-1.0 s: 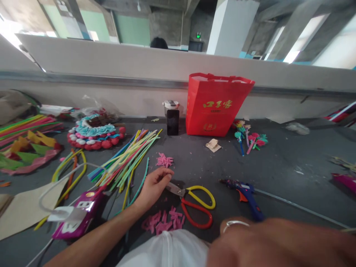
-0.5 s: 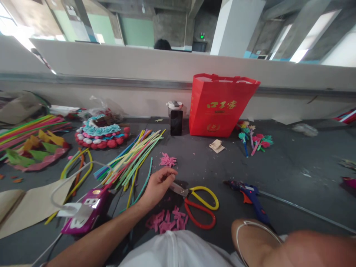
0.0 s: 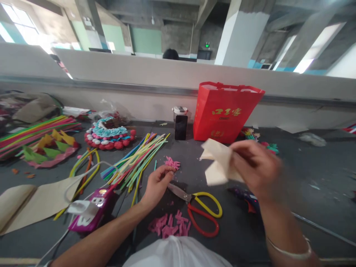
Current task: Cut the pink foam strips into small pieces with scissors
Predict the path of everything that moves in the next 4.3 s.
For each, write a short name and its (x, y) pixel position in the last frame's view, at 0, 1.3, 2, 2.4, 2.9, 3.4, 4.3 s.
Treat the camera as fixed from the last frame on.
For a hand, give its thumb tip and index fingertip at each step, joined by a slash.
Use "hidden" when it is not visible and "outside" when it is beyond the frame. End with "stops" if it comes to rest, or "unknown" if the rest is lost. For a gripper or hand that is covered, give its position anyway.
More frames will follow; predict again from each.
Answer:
scissors with red and yellow handles: (194, 202) (194, 202) (194, 204) (196, 209) (202, 184) (184, 193) (184, 192)
beige paper napkin: hidden (194, 165) (222, 157) stops
left hand: (173, 173)/(175, 172) (168, 192)/(172, 194) (174, 173)/(174, 175) (166, 170)/(166, 172) (166, 171)/(166, 171) (170, 175)/(168, 175) (172, 178)/(169, 176)

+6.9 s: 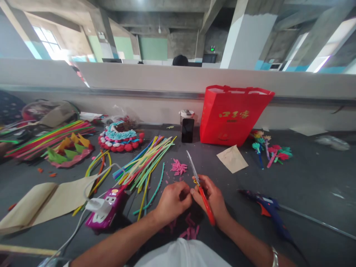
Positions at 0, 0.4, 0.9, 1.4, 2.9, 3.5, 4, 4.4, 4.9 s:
scissors with red and yellow handles: (201, 189) (201, 189) (203, 188) (197, 194) (193, 196) (204, 186) (203, 185) (204, 186) (200, 188)
small pink strip: (191, 191) (192, 193) (193, 195) (180, 175) (181, 176) (190, 185) (192, 189) (193, 192) (182, 178)
left hand: (188, 194)/(188, 198) (190, 195)/(191, 198) (193, 196)/(193, 198) (179, 176)/(179, 177) (180, 176)/(180, 178) (189, 188)/(188, 190) (190, 192)/(191, 194) (193, 195)/(192, 198) (183, 179)/(182, 180)

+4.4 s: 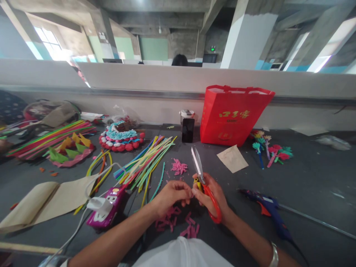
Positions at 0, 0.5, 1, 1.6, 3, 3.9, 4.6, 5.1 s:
scissors with red and yellow handles: (204, 185) (200, 187) (193, 192) (194, 192) (194, 193) (204, 186) (205, 185) (195, 192)
small pink strip: (193, 191) (183, 177) (177, 176) (179, 175) (180, 175) (192, 188) (194, 191) (181, 174)
left hand: (193, 194)/(193, 197) (183, 178)/(182, 179) (178, 175)/(177, 179) (180, 176)/(178, 179) (180, 176)/(178, 179) (189, 191)/(189, 192) (194, 193)/(193, 194) (180, 176)/(180, 177)

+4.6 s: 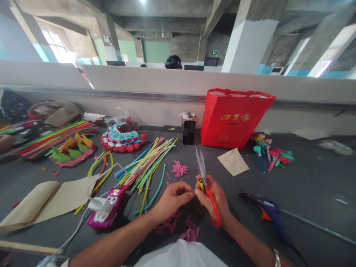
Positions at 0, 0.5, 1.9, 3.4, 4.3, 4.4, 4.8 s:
scissors with red and yellow handles: (205, 188) (196, 194) (193, 194) (204, 185) stops
small pink strip: (194, 193) (182, 176) (180, 176) hidden hidden hidden hidden
left hand: (195, 195)/(194, 196) (181, 178)/(181, 179) (179, 177)/(179, 177) (175, 177)/(176, 180) (188, 179)/(188, 177) (191, 182)/(191, 180) (193, 184)/(192, 185)
right hand: (197, 190)/(198, 179) (192, 194)/(193, 183) (190, 194)/(190, 186) (199, 184)/(201, 178) (194, 177)/(194, 172) (195, 178)/(194, 173) (195, 180)/(194, 175)

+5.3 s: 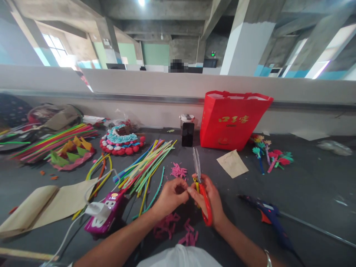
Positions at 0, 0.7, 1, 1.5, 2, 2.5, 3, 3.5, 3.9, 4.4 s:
scissors with red and yellow handles: (200, 186) (203, 185) (193, 193) (189, 194) (189, 194) (189, 194) (189, 195) (192, 192) (189, 195) (192, 192)
small pink strip: (188, 190) (190, 189) (179, 173) (177, 177) (177, 177) (177, 177) (177, 177) (178, 177) (176, 178) (179, 180)
left hand: (189, 193)/(188, 192) (191, 192)/(190, 192) (178, 175)/(178, 177) (178, 175)/(177, 177) (177, 175)/(177, 177) (178, 176)/(177, 177) (178, 176)/(178, 178) (177, 175)/(177, 178) (177, 175)/(177, 178) (180, 179)/(179, 181)
right hand: (188, 189)/(195, 177) (192, 185)/(196, 176) (186, 193)/(190, 180) (185, 196)/(187, 183) (184, 196)/(187, 185) (184, 196)/(187, 185) (184, 196)/(186, 186) (186, 193)/(188, 183) (184, 196)/(187, 185) (185, 193)/(189, 183)

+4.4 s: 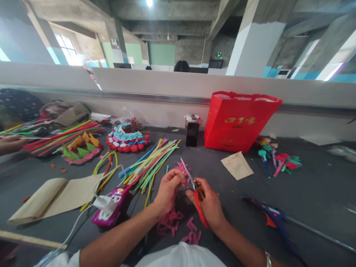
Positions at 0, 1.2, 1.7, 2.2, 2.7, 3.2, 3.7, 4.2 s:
scissors with red and yellow handles: (196, 191) (203, 187) (205, 186) (193, 194) stops
small pink strip: (184, 178) (194, 191) (194, 189) (181, 176) (181, 176) (182, 177) (182, 177) (184, 179)
left hand: (185, 177)/(183, 179) (192, 192)/(194, 193) (194, 192)/(194, 192) (182, 174)/(182, 178) (183, 174)/(182, 177) (184, 177)/(182, 179) (184, 176)/(182, 179) (187, 180)/(185, 182)
right hand: (189, 191)/(193, 182) (195, 188)/(196, 179) (196, 186)/(198, 177) (188, 195)/(191, 184) stops

